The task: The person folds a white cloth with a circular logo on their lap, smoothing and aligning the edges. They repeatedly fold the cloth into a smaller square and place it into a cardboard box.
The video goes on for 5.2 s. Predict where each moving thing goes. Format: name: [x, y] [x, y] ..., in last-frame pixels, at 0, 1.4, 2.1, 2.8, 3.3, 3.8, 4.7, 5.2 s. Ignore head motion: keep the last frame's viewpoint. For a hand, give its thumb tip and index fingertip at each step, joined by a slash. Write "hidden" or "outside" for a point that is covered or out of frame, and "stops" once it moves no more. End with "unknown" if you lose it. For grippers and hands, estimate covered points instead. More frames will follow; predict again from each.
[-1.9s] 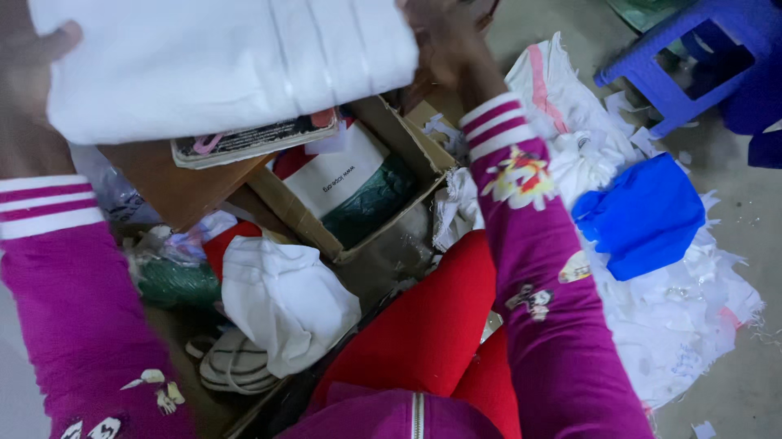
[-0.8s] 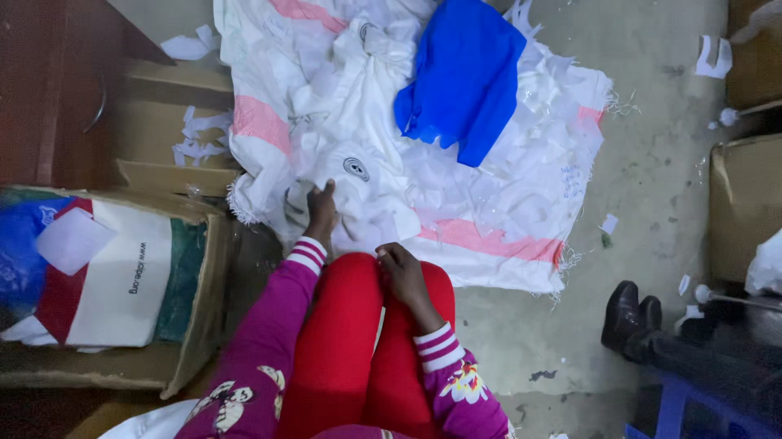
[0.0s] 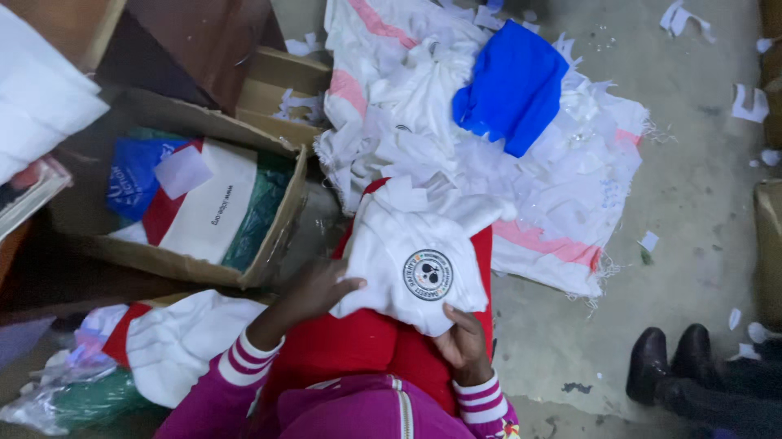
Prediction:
white cloth with circular logo: [413, 254] [409, 266] [414, 262] [416, 263] [419, 267] stops
small pink thread snips: hidden [141, 255] [425, 333] [403, 302] [406, 304] [413, 296] [411, 301] [416, 306]
left hand: [368, 292]/[344, 294] [144, 290]/[156, 289] [428, 368]/[444, 373] [403, 322]/[411, 289] [405, 320]/[416, 298] [403, 311]/[422, 298] [405, 319]/[423, 299] [407, 322]/[423, 308]
right hand: [446, 311]/[440, 282] [442, 339]/[444, 308] [441, 335]/[436, 344] [455, 340]/[441, 295] stops

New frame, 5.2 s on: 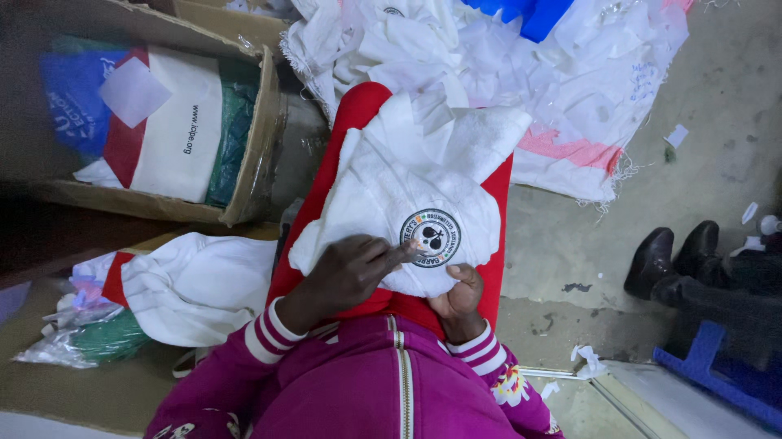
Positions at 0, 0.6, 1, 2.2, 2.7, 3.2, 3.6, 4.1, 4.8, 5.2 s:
small pink thread snips: [406, 254] [397, 237] [405, 236] [401, 236] [402, 234] [411, 242] [421, 236] [417, 226] [419, 227] [416, 243]
left hand: [397, 270]/[415, 253] [393, 252]/[409, 229] [397, 252]/[415, 232] [396, 252]/[410, 224] [399, 246]/[415, 225] [409, 257]/[421, 230] [409, 243]/[431, 225] [406, 240]/[423, 222] [407, 239]/[425, 220] [410, 260]/[420, 238]
right hand: [454, 275]/[439, 227] [458, 290]/[440, 231] [456, 290]/[438, 233] [456, 295]/[438, 235] [459, 293]/[440, 234] [456, 282]/[441, 228] [454, 285]/[439, 232] [453, 287]/[440, 229] [454, 281]/[442, 226] [453, 274]/[443, 225]

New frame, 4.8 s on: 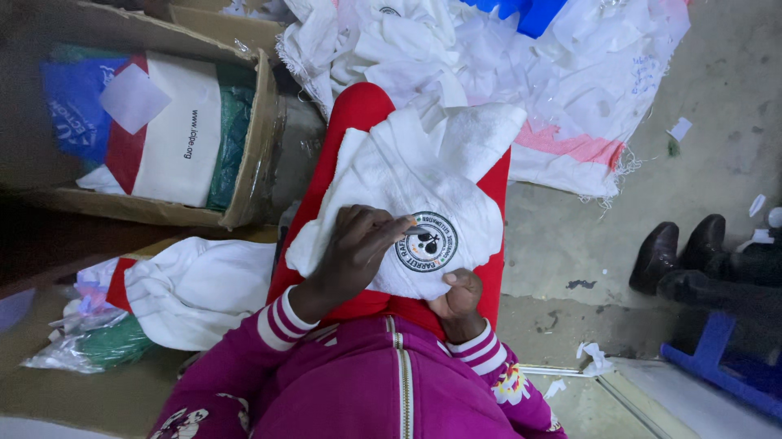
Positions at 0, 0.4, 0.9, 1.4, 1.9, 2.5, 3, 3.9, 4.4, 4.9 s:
small pink thread snips: [411, 230] [407, 246] [411, 245] [410, 242] [411, 245] [410, 243] [408, 242] [410, 243] [417, 240] [415, 235]
left hand: [398, 242]/[416, 223] [403, 263]/[412, 241] [404, 262]/[414, 238] [400, 259]/[415, 238] [401, 260]/[415, 242] [401, 259]/[414, 239] [395, 260]/[411, 241] [406, 258]/[419, 239] [407, 256]/[424, 236] [401, 247]/[423, 240]

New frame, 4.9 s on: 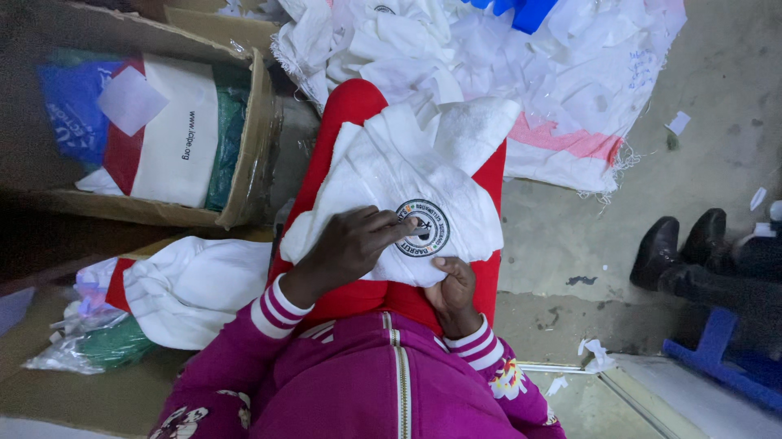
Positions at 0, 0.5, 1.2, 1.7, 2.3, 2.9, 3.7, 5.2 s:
left hand: [396, 241]/[417, 234] [403, 244]/[424, 225] [400, 244]/[416, 233] [412, 251]/[423, 229] [413, 249]/[423, 230] [415, 244]/[426, 226] [415, 243]/[424, 226] [433, 239]/[424, 199]
right hand: [438, 270]/[432, 229] [438, 266]/[428, 228] [435, 270]/[427, 229] [430, 270]/[437, 223] [429, 271]/[441, 223] [425, 270]/[438, 223] [427, 271]/[438, 223] [454, 257]/[442, 222]

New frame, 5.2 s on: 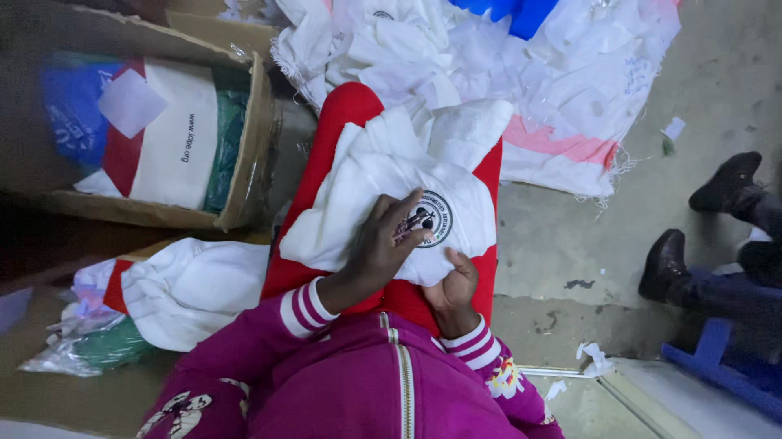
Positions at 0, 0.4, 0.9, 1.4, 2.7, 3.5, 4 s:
small pink thread snips: [406, 228] [386, 197] [400, 215] [429, 250] [414, 253] [416, 246] [414, 246]
left hand: [430, 240]/[421, 200] [407, 204]/[402, 208] [419, 219]/[413, 223] [424, 256]/[426, 250] [412, 272]/[420, 245] [417, 273]/[420, 240] [415, 272]/[417, 237]
right hand: [452, 258]/[439, 223] [453, 264]/[440, 218] [449, 267]/[437, 223] [455, 247]/[438, 224] [450, 235]/[459, 216] stops

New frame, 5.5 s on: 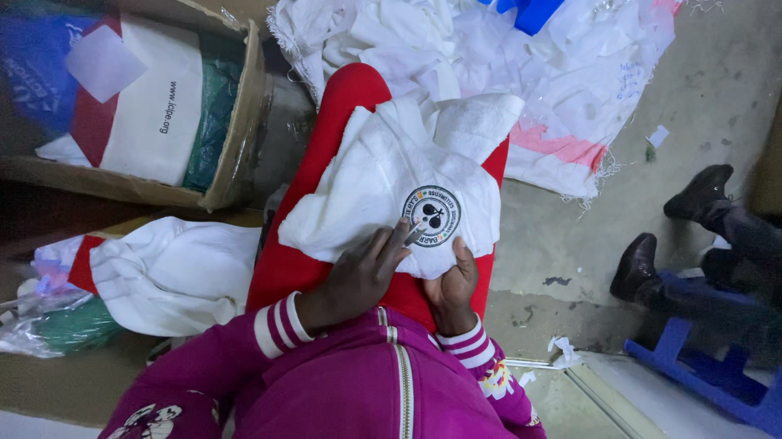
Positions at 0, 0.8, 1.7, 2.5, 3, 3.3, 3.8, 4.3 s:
small pink thread snips: [412, 234] [408, 238] [401, 243] [404, 247] [400, 244] [395, 233] [418, 229] [379, 197]
left hand: [411, 259]/[413, 229] [411, 259]/[413, 233] [403, 264]/[403, 237] [403, 266]/[407, 243] [400, 261]/[401, 236] [390, 248]/[396, 230] [429, 249]/[435, 216] [409, 213]/[393, 220]
right hand: [461, 243]/[446, 217] [463, 249]/[453, 218] [465, 252]/[455, 220] [464, 254]/[452, 222] [466, 252]/[455, 219] [459, 254]/[450, 218] [442, 257]/[431, 228] [438, 257]/[429, 226]

